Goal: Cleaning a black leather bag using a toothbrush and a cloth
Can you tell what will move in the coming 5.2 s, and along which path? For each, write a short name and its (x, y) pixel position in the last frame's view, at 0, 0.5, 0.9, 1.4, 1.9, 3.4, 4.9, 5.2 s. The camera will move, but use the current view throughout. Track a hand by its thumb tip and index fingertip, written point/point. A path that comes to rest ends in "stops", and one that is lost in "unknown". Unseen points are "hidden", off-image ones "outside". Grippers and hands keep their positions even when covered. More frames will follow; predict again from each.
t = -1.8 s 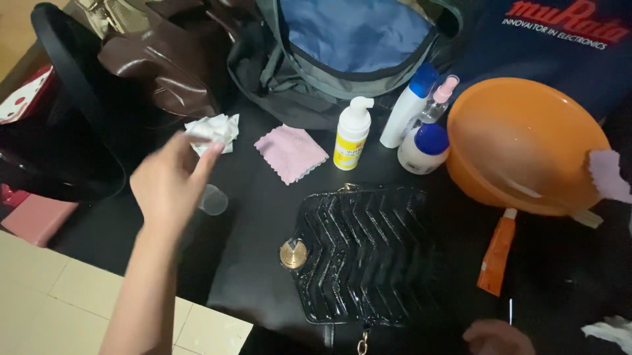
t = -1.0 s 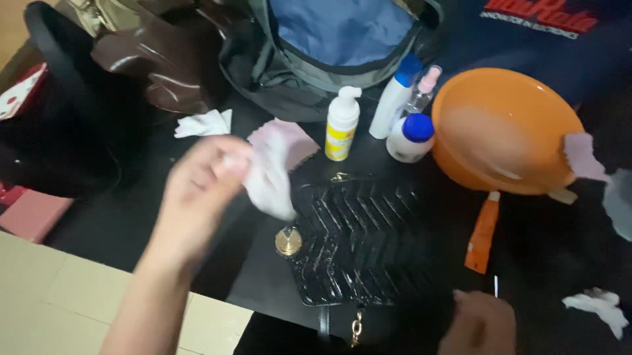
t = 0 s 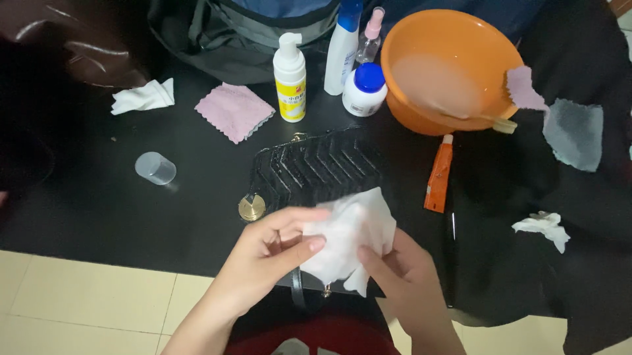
white wiping cloth: (348, 237) (341, 247) (352, 262) (350, 292) (333, 257) (343, 289) (337, 268) (306, 186)
left hand: (320, 243)/(327, 213) (305, 238)/(311, 203) (286, 257)/(297, 243) (281, 272)/(292, 281) (276, 258)/(288, 251) (341, 290)/(320, 292) (350, 291)/(361, 267) (284, 217)/(303, 183)
right hand: (361, 251)/(359, 226) (378, 246)/(373, 226) (378, 235)/(382, 219) (392, 350)/(398, 316) (402, 282)/(372, 275) (359, 279)/(362, 243) (364, 295)/(337, 291) (390, 249)/(384, 226)

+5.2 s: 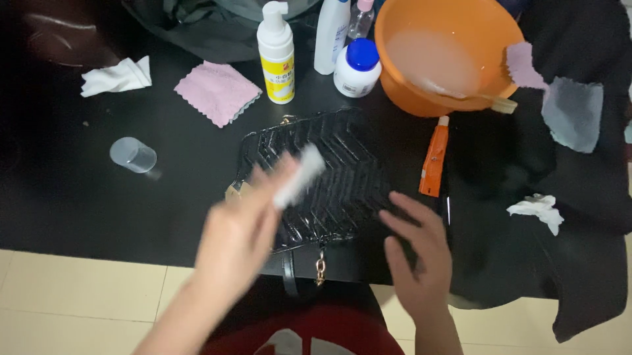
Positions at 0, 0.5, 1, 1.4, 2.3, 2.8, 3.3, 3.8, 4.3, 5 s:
white wiping cloth: (300, 176) (291, 141) (297, 157) (298, 157) (315, 183) (323, 228) (320, 129) (345, 199) (308, 104) (363, 188)
left hand: (277, 208)/(297, 173) (335, 178)/(299, 128) (359, 225)/(309, 153) (335, 207)/(314, 165) (299, 214)/(325, 207) (303, 232)/(323, 223) (287, 164)/(325, 136) (309, 227)/(349, 216) (293, 137)/(312, 112) (339, 207)/(364, 204)
right hand: (389, 240)/(383, 217) (347, 248)/(404, 179) (350, 245)/(401, 184) (349, 246)/(395, 187) (347, 245)/(390, 186) stops

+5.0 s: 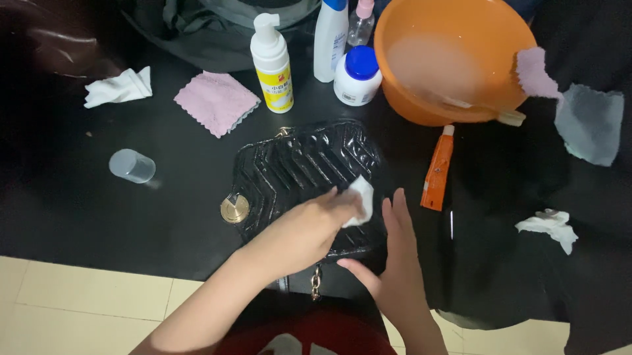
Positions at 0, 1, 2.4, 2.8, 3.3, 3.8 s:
white wiping cloth: (358, 201) (368, 189) (366, 210) (355, 148) (361, 234) (319, 159)
left hand: (333, 221)/(359, 217) (391, 239)/(381, 185) (377, 261)/(382, 203) (386, 202)/(365, 137) (370, 308)/(370, 229) (353, 214)/(321, 144)
right hand: (342, 262)/(385, 200) (345, 257)/(397, 194) (351, 258)/(409, 194) (347, 257)/(410, 196) (357, 262)/(416, 196) (345, 256)/(403, 194)

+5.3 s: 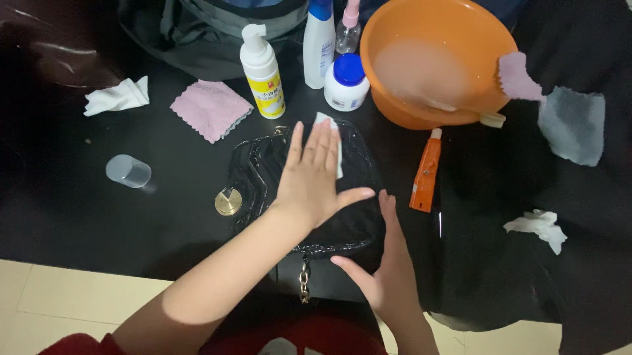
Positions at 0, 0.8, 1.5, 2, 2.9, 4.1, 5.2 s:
white wiping cloth: (329, 144) (341, 236) (331, 239) (314, 259) (365, 213) (268, 214) (256, 182)
left hand: (372, 196)/(338, 131) (354, 283)/(350, 228) (309, 266)/(333, 243) (277, 260)/(310, 238) (209, 202)/(215, 188) (211, 200)/(227, 185) (217, 207)/(231, 189)
right hand: (334, 256)/(389, 195) (339, 260)/(384, 197) (340, 261)/(386, 199) (364, 256)/(357, 216) (361, 235)/(354, 207) (269, 229)/(260, 215) (254, 185)/(255, 191)

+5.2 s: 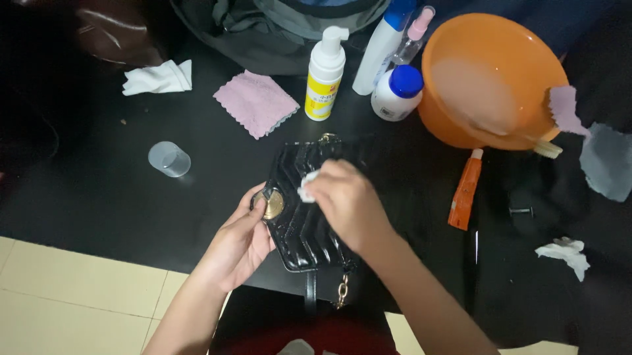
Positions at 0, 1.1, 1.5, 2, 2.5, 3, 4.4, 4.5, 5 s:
white wiping cloth: (310, 186) (293, 254) (283, 209) (268, 237) (340, 259) (287, 254) (297, 211) (317, 206) (326, 144)
left hand: (259, 206)/(271, 188) (261, 202)/(271, 183) (258, 205)/(272, 187) (260, 202)/(272, 183) (262, 202)/(273, 184) (265, 205)/(274, 191) (279, 224)/(278, 189) stops
right hand: (309, 189)/(308, 195) (297, 248)/(297, 264) (288, 210)/(286, 216) (274, 226)/(278, 238) (341, 270)/(332, 264) (293, 247)/(287, 250) (315, 206)/(312, 218) (338, 204)/(318, 209) (339, 157)/(330, 146)

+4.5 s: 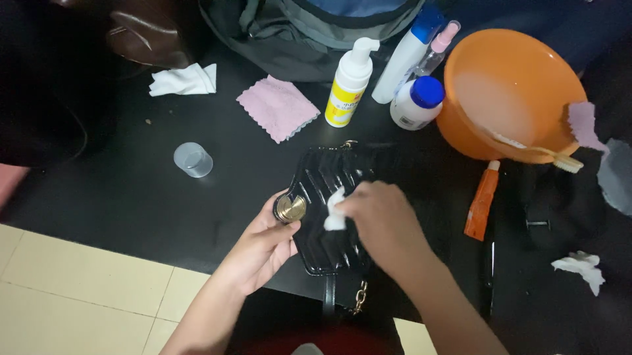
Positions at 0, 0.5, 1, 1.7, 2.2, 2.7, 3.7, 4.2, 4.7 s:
white wiping cloth: (336, 210) (346, 150) (369, 245) (346, 195) (356, 239) (360, 222) (337, 256) (311, 195) (331, 266)
black quilted leather handbag: (354, 211) (353, 210) (358, 210) (364, 214) (366, 214) (365, 213) (371, 220) (363, 220) (369, 220)
left hand: (299, 225)/(299, 191) (299, 225)/(298, 188) (299, 222)/(289, 182) (337, 248)/(337, 213) (355, 283)/(336, 212) (352, 280)/(337, 230) (300, 243)/(298, 216) (292, 232)/(297, 219) (290, 237)/(295, 215)
right hand: (357, 209)/(337, 214) (359, 163)/(349, 151) (387, 251)/(369, 250) (343, 218)/(342, 194) (353, 264)/(354, 241) (359, 239)/(356, 215) (340, 277)/(328, 242) (306, 228)/(309, 187) (337, 282)/(325, 254)

